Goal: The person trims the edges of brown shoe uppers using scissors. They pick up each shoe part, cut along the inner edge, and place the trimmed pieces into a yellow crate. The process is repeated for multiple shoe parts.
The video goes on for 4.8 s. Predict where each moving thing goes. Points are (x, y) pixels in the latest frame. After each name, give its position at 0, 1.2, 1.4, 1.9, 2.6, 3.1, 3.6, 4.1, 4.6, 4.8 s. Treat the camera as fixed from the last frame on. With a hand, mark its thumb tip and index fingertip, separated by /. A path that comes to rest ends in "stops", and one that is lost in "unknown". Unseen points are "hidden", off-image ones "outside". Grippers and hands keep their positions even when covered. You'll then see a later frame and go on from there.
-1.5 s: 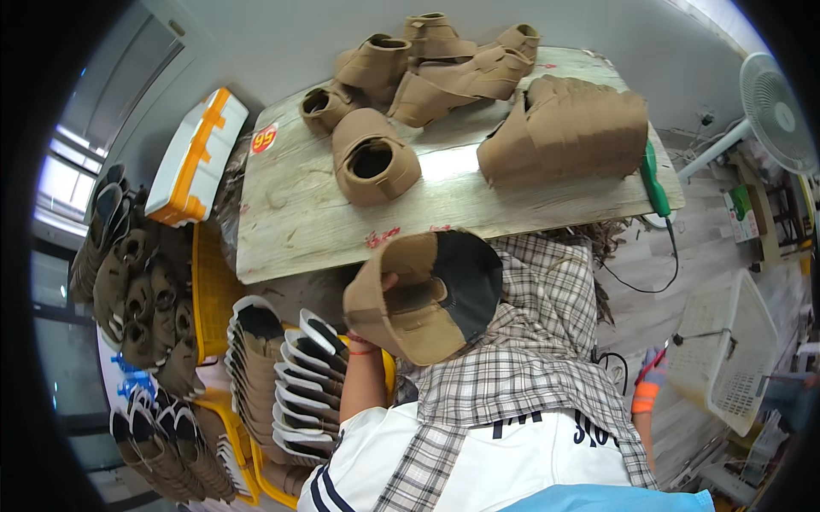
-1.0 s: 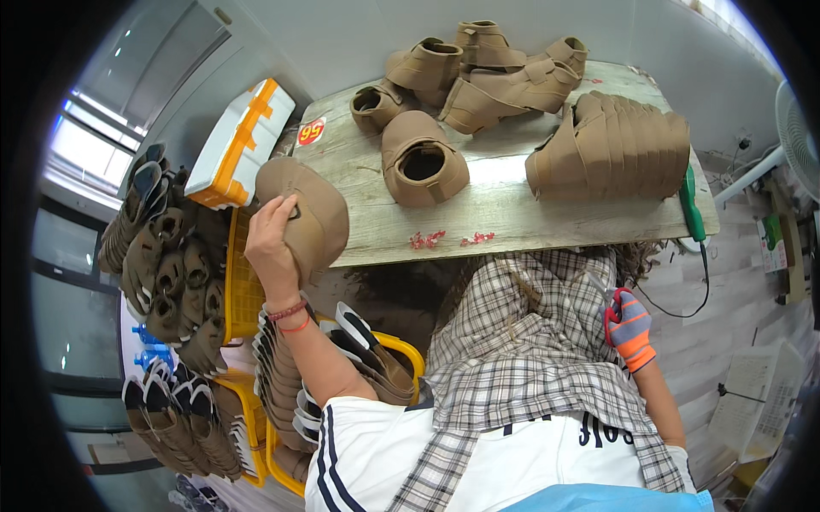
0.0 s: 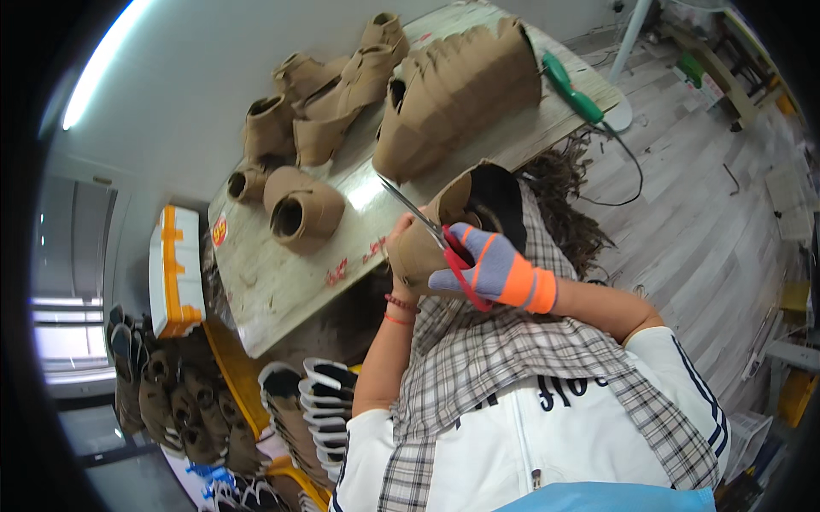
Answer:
red-handled scissors: (445, 242) (542, 65) (543, 96) (577, 128) (525, 181) (472, 230) (462, 284) (472, 314) (472, 260) (485, 243)
brown shoe upper: (455, 230) (554, 77) (549, 84) (533, 88) stops
nested stack of brown shoe uppers: (455, 96) (436, 100) (431, 116) (409, 121) stops
brown shoe upper: (302, 209) (302, 209) (302, 209) (292, 239) (234, 264) (384, 306) (424, 316) (431, 323) (379, 333) (268, 312)
brown shoe upper: hidden hidden hidden hidden (263, 231) (297, 237) stops
left hand: (429, 232)/(427, 217) (355, 157)/(358, 152) (373, 202)/(350, 194) (254, 266)/(255, 241) (219, 309)/(209, 296) (363, 358)/(361, 333) (406, 351)/(405, 349) (414, 359)/(400, 359) (347, 359)/(343, 339) (250, 340)/(233, 319)
right hand: (437, 278)/(442, 245) (544, 72)/(538, 75) (538, 95)/(531, 94) (568, 131)/(558, 130) (512, 194)/(508, 186) (482, 247)/(470, 220) (480, 283)/(468, 268) (488, 311)/(485, 296) (474, 284)/(470, 271) (481, 263)/(484, 244)

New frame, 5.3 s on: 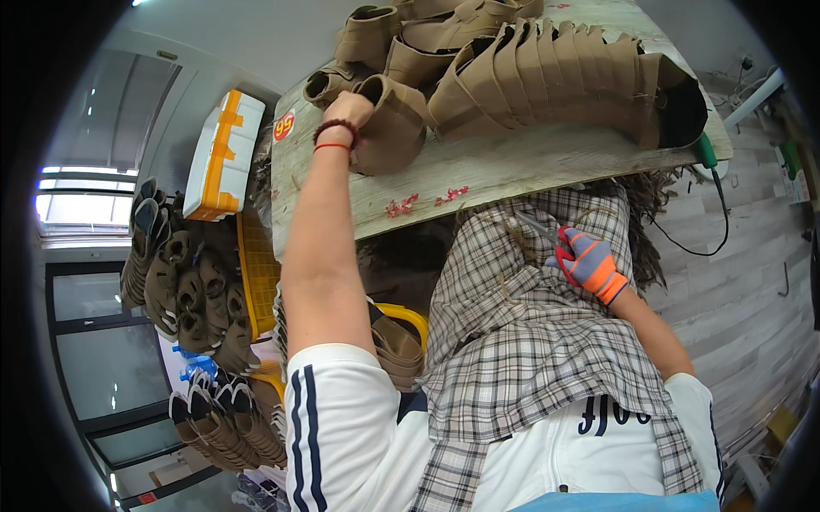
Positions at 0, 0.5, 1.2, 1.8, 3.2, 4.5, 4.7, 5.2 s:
red-handled scissors: (556, 239) (554, 240) (561, 241) (558, 247) (588, 231) (559, 261) (550, 266) (544, 264)
brown shoe upper: (388, 124) (318, 184) (310, 170) (321, 172) stops
brown shoe upper: (329, 84) (329, 84) (329, 84) (337, 81) (345, 179) (492, 275) stops
left hand: (358, 117)/(359, 119) (286, 169)/(287, 164) (277, 146)/(283, 135) (318, 85)/(325, 87) (268, 237)/(281, 222) (429, 278)/(443, 271) stops
right hand: (555, 259)/(563, 237) (547, 264)/(560, 240) (556, 266)/(567, 247) (553, 274)/(566, 255) (576, 244)/(573, 232) (570, 271)/(572, 252) (560, 277)/(562, 256) (556, 273)/(557, 254)

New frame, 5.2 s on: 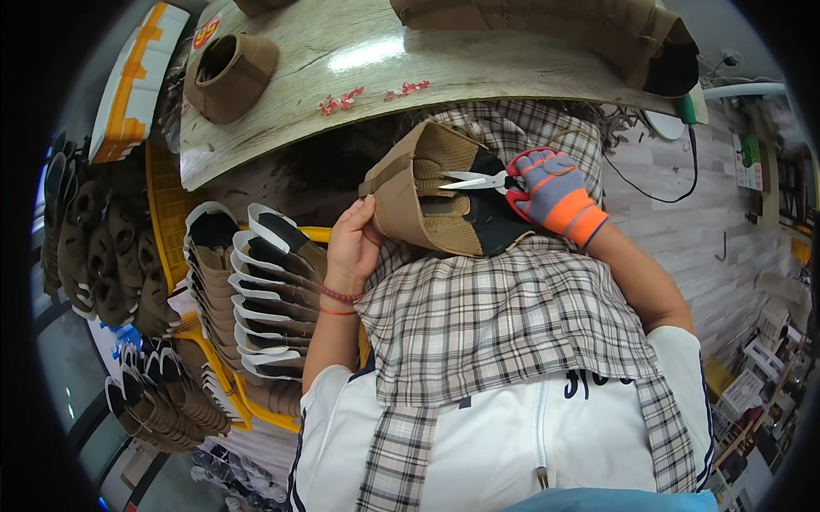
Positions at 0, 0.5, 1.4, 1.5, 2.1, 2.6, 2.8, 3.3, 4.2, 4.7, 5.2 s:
red-handled scissors: (502, 182) (506, 171) (504, 227) (504, 226) (502, 208) (468, 209) (455, 212) (460, 200) (466, 221) stops
brown shoe upper: (441, 189) (442, 190) (437, 201) (438, 201) (437, 198) (430, 201) (413, 202) (432, 184) (424, 206) stops
left hand: (364, 198)/(382, 188) (365, 205)/(377, 202) (362, 220)/(376, 211) (363, 220)/(376, 211) (364, 220)/(378, 206) (363, 225)/(376, 204) (362, 227)/(382, 211) (412, 203)/(423, 184) (382, 245)/(391, 234) stops
right hand: (515, 193)/(519, 171) (517, 187)/(523, 170) (525, 235)/(525, 216) (525, 235)/(525, 216) (521, 217)/(524, 198) (488, 218)/(488, 199) (486, 224)/(498, 218) (480, 212)/(479, 194) (489, 224)/(489, 208) (483, 225)/(485, 213) (487, 227)/(489, 214)

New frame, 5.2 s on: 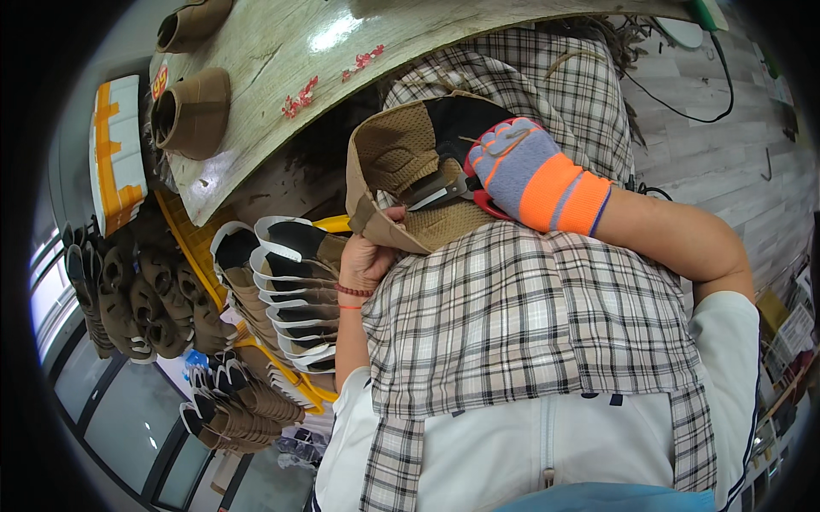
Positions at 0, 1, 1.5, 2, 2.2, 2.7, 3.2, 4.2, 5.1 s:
red-handled scissors: (461, 187) (490, 175) (465, 187) (489, 164) (491, 172) (481, 148) (469, 154) (452, 161) (448, 170)
left hand: (389, 224)/(395, 211) (400, 225)/(403, 211) (399, 227)/(399, 213) (387, 215)/(387, 199) (363, 190)/(369, 174) (358, 185)/(363, 169) (353, 184)/(358, 166) (356, 188)/(353, 170) (352, 194)/(350, 176)
right hand: (488, 182)/(488, 168) (507, 211)/(519, 150) (488, 199)/(501, 167) (499, 196)/(527, 169) (499, 184)/(530, 187) (482, 148)/(529, 176) (469, 163)/(517, 174) (459, 171)/(510, 183) (450, 182)/(504, 192)

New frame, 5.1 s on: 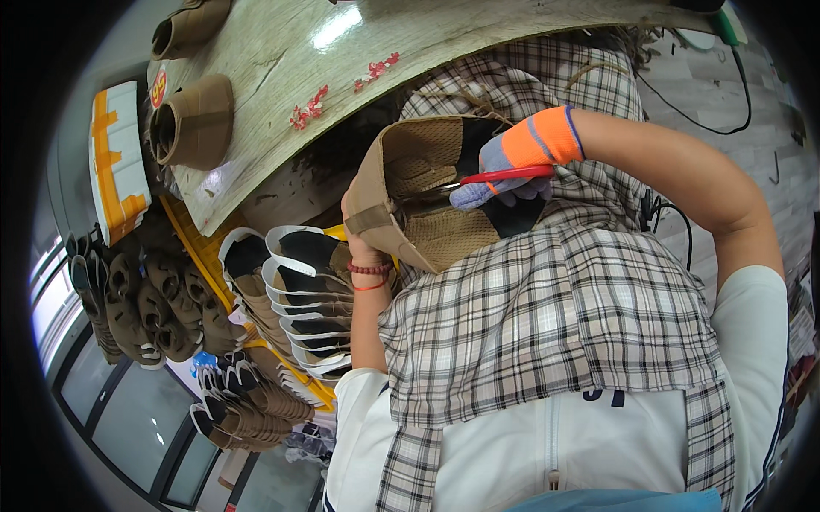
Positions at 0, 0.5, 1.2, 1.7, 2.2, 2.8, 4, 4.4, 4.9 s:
red-handled scissors: (464, 182) (461, 179) (525, 135) (503, 133) (540, 112) (541, 121) (516, 101) (469, 132) (474, 123)
brown shoe upper: (433, 192) (432, 193) (436, 179) (390, 176) (151, 238) (168, 150) stops
brown shoe upper: (190, 29) (190, 29) (190, 29) (190, 29) (190, 29) (190, 29) (413, 172) (415, 171) (419, 166)
left hand: (364, 201)/(361, 181) (367, 202)/(361, 185) (352, 199)/(359, 182) (321, 225)/(320, 203) (120, 273)/(118, 253) (151, 105)/(153, 92) (308, 205)/(326, 184) (330, 195)/(352, 173) unknown
right hand: (467, 195)/(519, 203) (468, 195)/(517, 205) (523, 179)/(528, 178) (500, 168)/(504, 161) (529, 144)/(541, 115) (534, 146)/(543, 126) (535, 122)/(535, 84) (491, 140)/(485, 115) (493, 132)/(488, 107)

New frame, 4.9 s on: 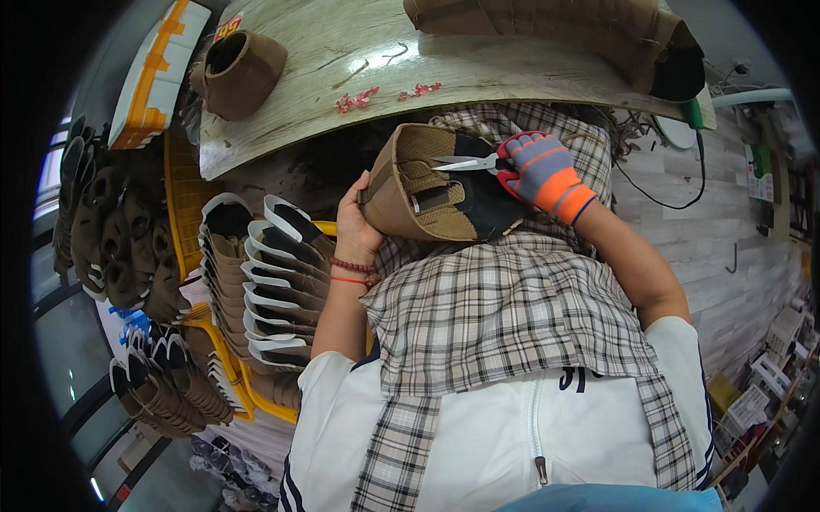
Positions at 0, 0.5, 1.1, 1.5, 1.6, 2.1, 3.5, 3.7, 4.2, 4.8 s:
red-handled scissors: (492, 163) (486, 155) (467, 146) (470, 143) (465, 166) (475, 159) (521, 143) (489, 163) (472, 162) (493, 205)
brown shoe upper: (438, 184) (440, 182) (444, 183) (443, 181) (444, 181) (443, 181) (444, 190) (439, 189) (440, 189) (436, 204)
right hand: (504, 173)/(507, 154) (499, 163)/(500, 143) (485, 151)/(487, 132) (486, 157)/(490, 140) (485, 175)/(493, 159) (482, 175)/(490, 175) (498, 150)/(502, 145) (500, 172)/(508, 153) (489, 170)/(492, 151) (506, 213)/(509, 190)

